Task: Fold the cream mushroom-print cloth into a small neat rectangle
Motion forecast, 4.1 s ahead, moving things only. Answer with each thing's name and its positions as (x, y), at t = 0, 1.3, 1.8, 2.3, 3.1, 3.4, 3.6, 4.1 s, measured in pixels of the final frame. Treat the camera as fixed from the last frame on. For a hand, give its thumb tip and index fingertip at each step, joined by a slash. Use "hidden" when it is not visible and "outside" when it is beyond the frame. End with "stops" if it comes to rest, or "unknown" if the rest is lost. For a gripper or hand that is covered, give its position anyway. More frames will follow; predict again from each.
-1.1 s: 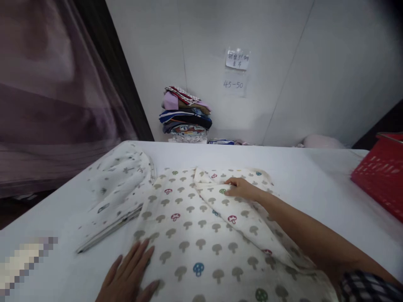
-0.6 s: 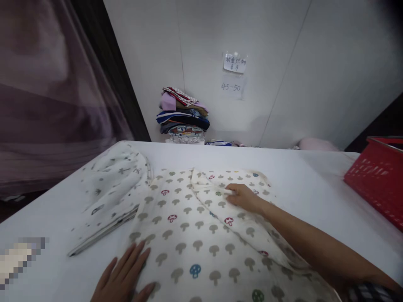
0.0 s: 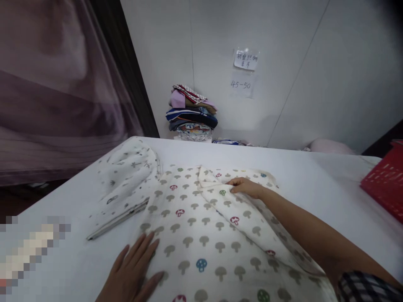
right hand: (231, 193)/(228, 191) (265, 169)/(263, 166) (266, 171)/(264, 163) (254, 179)/(251, 170) (258, 185)/(258, 177) stops

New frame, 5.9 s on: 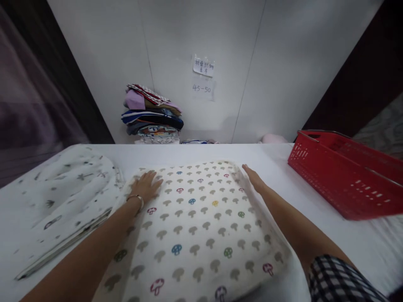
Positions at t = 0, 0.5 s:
left hand: (161, 182)/(156, 174) (140, 267)/(140, 240)
right hand: (245, 167)/(243, 166) (267, 221)/(265, 213)

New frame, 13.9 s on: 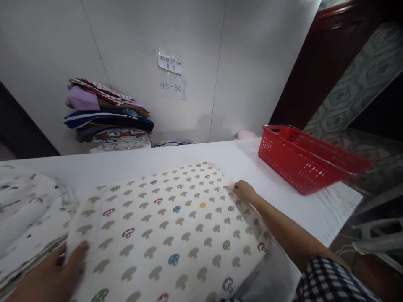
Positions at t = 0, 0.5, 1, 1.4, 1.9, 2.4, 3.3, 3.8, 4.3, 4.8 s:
cream mushroom-print cloth: (169, 220) (171, 220) (175, 225) (177, 224) (172, 225) (172, 222) (181, 199) (181, 201) (183, 211) (185, 210)
right hand: (235, 190)/(234, 192) (235, 191)/(235, 191) (233, 187)/(236, 183) (224, 178)/(227, 175) (222, 176)/(224, 173) (210, 167)/(213, 166) (227, 170)/(232, 168) (254, 207)/(254, 197) (267, 231)/(264, 215) (276, 239)/(270, 215)

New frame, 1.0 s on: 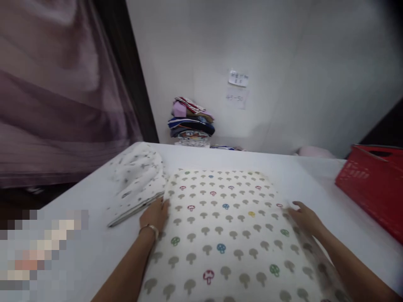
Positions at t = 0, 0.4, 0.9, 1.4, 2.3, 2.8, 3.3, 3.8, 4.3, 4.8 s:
cream mushroom-print cloth: (222, 216) (223, 216) (219, 215) (219, 213) (229, 197) (232, 197) (234, 207) (237, 207) stops
left hand: (168, 200)/(165, 202) (173, 189)/(166, 192) (175, 180)/(167, 185) (175, 172)/(172, 175) (187, 181)/(182, 176) (175, 228)/(170, 214) (163, 228)/(160, 220) (313, 291)/(307, 278) (329, 276)/(322, 276) (339, 299)/(334, 290)
right hand: (288, 207)/(291, 203) (277, 192)/(280, 191) (274, 189)/(277, 187) (262, 176)/(265, 176) (282, 185)/(288, 184) (319, 242)/(319, 230) (339, 284)/(335, 261) (354, 301)/(346, 266) (350, 296)/(340, 262) (359, 300)/(342, 265)

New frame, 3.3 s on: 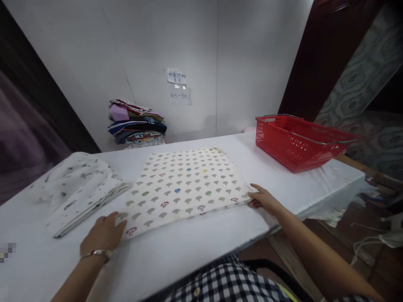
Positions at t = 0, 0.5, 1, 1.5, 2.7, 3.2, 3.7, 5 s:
left hand: (122, 216)/(118, 213) (233, 201)/(233, 198) (245, 193)/(244, 196) (249, 200)/(249, 198) (234, 192)/(234, 192) (235, 176)/(234, 180) (233, 177)/(232, 179) (236, 175)/(234, 177)
right hand: (248, 193)/(251, 185) (253, 197)/(254, 185) (252, 195)/(252, 185) (253, 194)/(251, 185) (241, 180)/(240, 183) (235, 184)/(234, 186) (235, 177)/(237, 178) (239, 171)/(240, 173)

